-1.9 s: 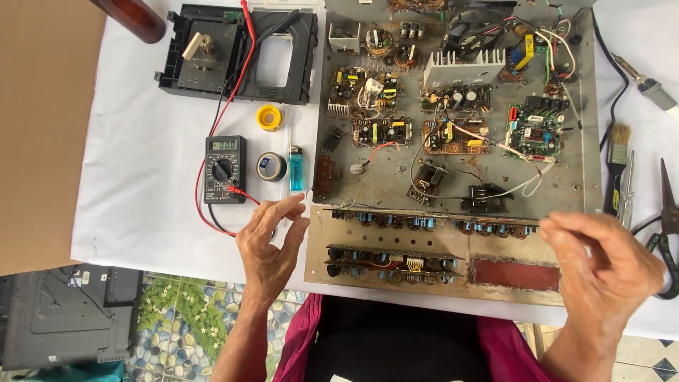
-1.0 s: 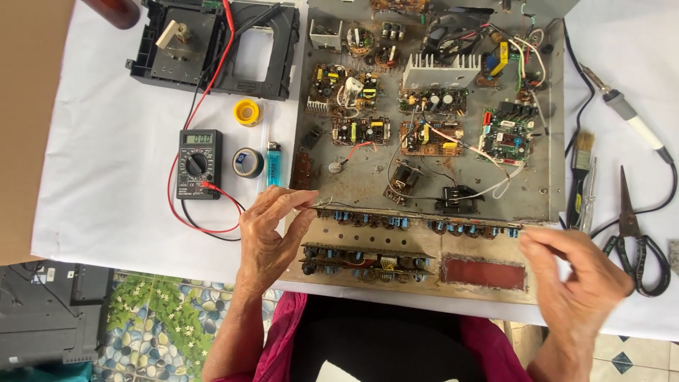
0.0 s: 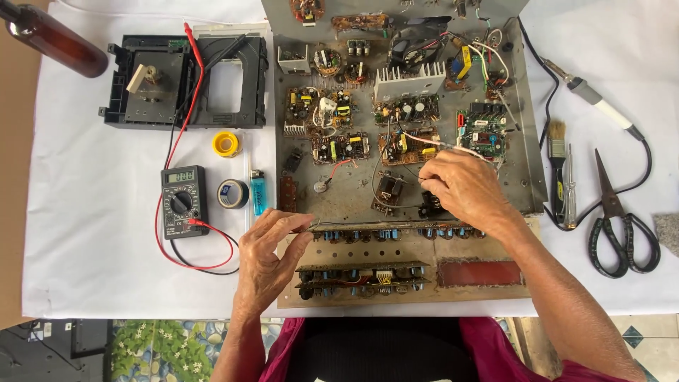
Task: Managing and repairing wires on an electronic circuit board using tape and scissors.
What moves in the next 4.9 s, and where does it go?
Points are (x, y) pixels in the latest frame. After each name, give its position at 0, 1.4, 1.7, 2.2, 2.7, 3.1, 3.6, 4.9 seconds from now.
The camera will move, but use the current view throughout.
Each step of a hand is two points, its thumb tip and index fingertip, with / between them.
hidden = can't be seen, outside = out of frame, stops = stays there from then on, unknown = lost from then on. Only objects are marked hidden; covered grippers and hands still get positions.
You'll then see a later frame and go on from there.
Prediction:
black jack socket module: (431, 205) (431, 205) (431, 205) (431, 205) (423, 201) (431, 197) (446, 194) (434, 206)
left hand: (310, 228)/(314, 220) (339, 233)/(341, 219) (384, 247)/(379, 232) (345, 239)/(343, 223) (334, 240)/(335, 228) (330, 241)/(332, 229) (330, 249)/(329, 230) (402, 184)/(403, 187)
right hand: (425, 179)/(427, 181) (436, 176)/(436, 178) (441, 178)/(429, 179) (453, 202)/(446, 194) (438, 187)/(443, 189) (450, 184)/(455, 193) (461, 183)/(468, 177) (453, 193)/(453, 188)

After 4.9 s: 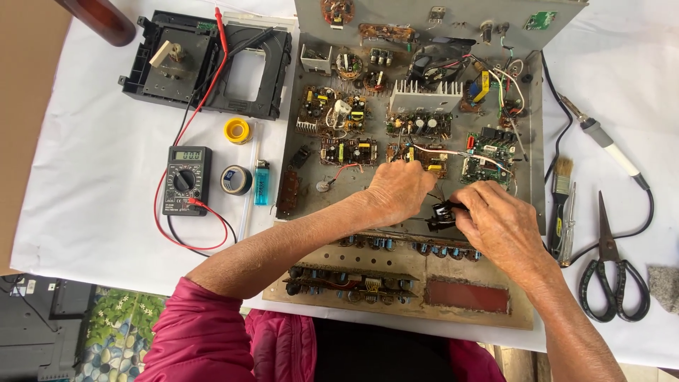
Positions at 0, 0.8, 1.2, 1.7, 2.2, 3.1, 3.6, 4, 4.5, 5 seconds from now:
gray wire: hidden (416, 220) (410, 220) (399, 220) (402, 197) (419, 170) (411, 177) (404, 180) (403, 169) (400, 168)
left hand: (412, 190)/(412, 193) (413, 178)/(418, 180) (419, 179)/(425, 181) (413, 169)/(418, 172) (395, 141)/(407, 139) (386, 190)/(396, 176) (383, 188)/(398, 172) (378, 192)/(391, 176) (386, 199)/(397, 173) (384, 197)/(394, 174)
right hand: (462, 207)/(462, 202) (457, 216)/(459, 205) (458, 211)/(460, 205) (420, 215)/(423, 212) (434, 207)/(431, 204) (469, 178)/(467, 179) (429, 199)/(417, 191) (416, 202)/(408, 185) (404, 182)/(392, 152) (395, 173)/(396, 166)

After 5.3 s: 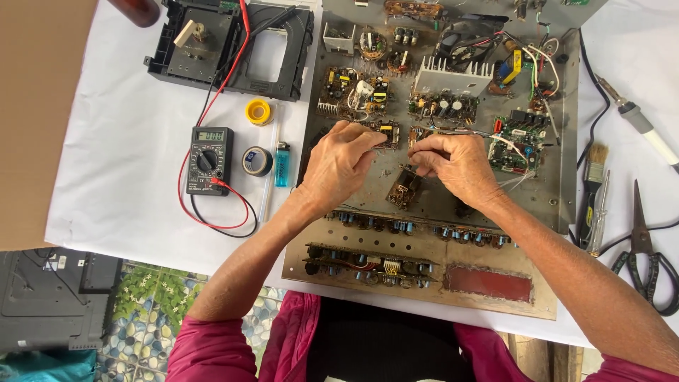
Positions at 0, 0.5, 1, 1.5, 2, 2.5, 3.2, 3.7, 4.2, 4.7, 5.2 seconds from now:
gray wire: (418, 156) (413, 155) (410, 159) (409, 155) (409, 157) (409, 157) (414, 141) stops
left hand: (371, 153)/(384, 137) (390, 155)/(392, 158) (387, 155)/(389, 161) (387, 152)/(394, 156) (392, 155)/(395, 159) (393, 155)/(394, 160) (397, 163)/(401, 161) (399, 160)/(396, 163) (398, 157)/(398, 162) (398, 161)/(394, 161) (400, 159)/(393, 159)
right hand: (412, 156)/(410, 151) (408, 159)/(409, 153) (406, 166)/(407, 160) (404, 170)/(408, 154) (406, 167)/(406, 158) (407, 167)/(406, 160) (409, 164)/(412, 150) (406, 166)/(413, 152) stops

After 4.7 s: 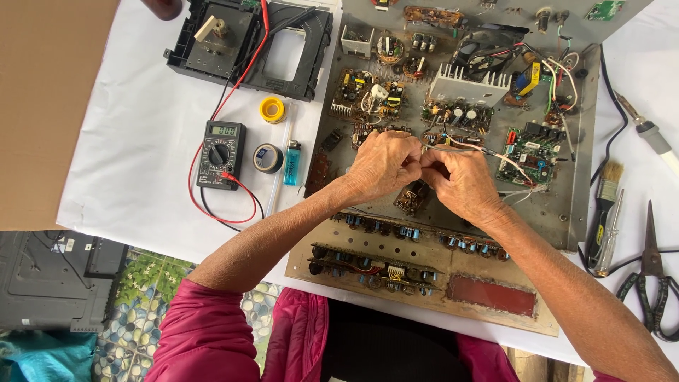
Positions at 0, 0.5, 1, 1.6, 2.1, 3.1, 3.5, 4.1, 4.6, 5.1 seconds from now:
left hand: (411, 166)/(407, 166) (413, 164)/(406, 164) (396, 152)/(403, 157) (394, 160)/(390, 166) (401, 169)/(396, 172) (409, 160)/(410, 167) (412, 166)/(410, 169) (409, 162)/(407, 167) (403, 162)/(403, 167) (404, 159)/(404, 163)

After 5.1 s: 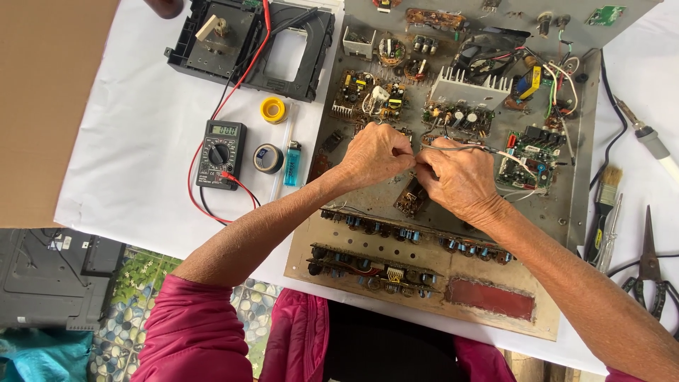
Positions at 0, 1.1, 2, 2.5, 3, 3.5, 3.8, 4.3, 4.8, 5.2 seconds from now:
left hand: (406, 160)/(406, 165) (398, 157)/(402, 160) (403, 163)/(408, 163) (406, 163)/(407, 165) (401, 159)/(403, 165) (401, 159)/(400, 167) (402, 161)/(401, 167) (404, 164)/(402, 169) (361, 156)/(367, 157) (295, 192)/(302, 190)

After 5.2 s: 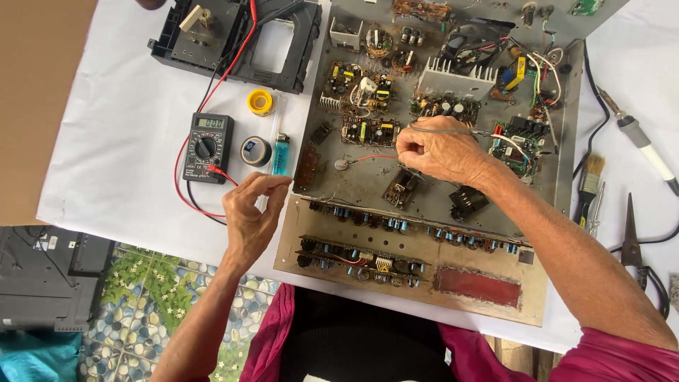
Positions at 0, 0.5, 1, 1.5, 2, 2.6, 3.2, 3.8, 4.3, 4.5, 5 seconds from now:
black electrical tape roll: (256, 151) (256, 151) (256, 151) (256, 151) (256, 151) (256, 151) (256, 151) (265, 140) (370, 177) (401, 192) (421, 189)
black jack socket module: (468, 202) (468, 202) (468, 202) (468, 202) (468, 202) (462, 202) (453, 197) (455, 198) (455, 198) (455, 198) hidden
gray wire: (421, 129) (420, 128) (424, 133) (423, 135) (424, 122) (405, 156) stops
left hand: (285, 183)/(293, 181) (294, 190)/(301, 188) (290, 194)/(298, 192) (295, 196)/(303, 193) (296, 196)/(304, 194) (297, 199)/(303, 192) (260, 176)/(248, 154) (271, 151)/(270, 150) (342, 177)/(348, 176) (371, 185)/(383, 192) (410, 225)/(421, 196)
right hand: (404, 152)/(415, 156) (405, 149)/(419, 155) (406, 156)/(418, 159) (405, 159)/(417, 162) (414, 155)/(404, 161) (469, 205)/(463, 186) (452, 207)/(468, 189) (504, 242)/(502, 207) (434, 229)/(446, 187) (405, 235)/(433, 168) (416, 223)/(443, 165)

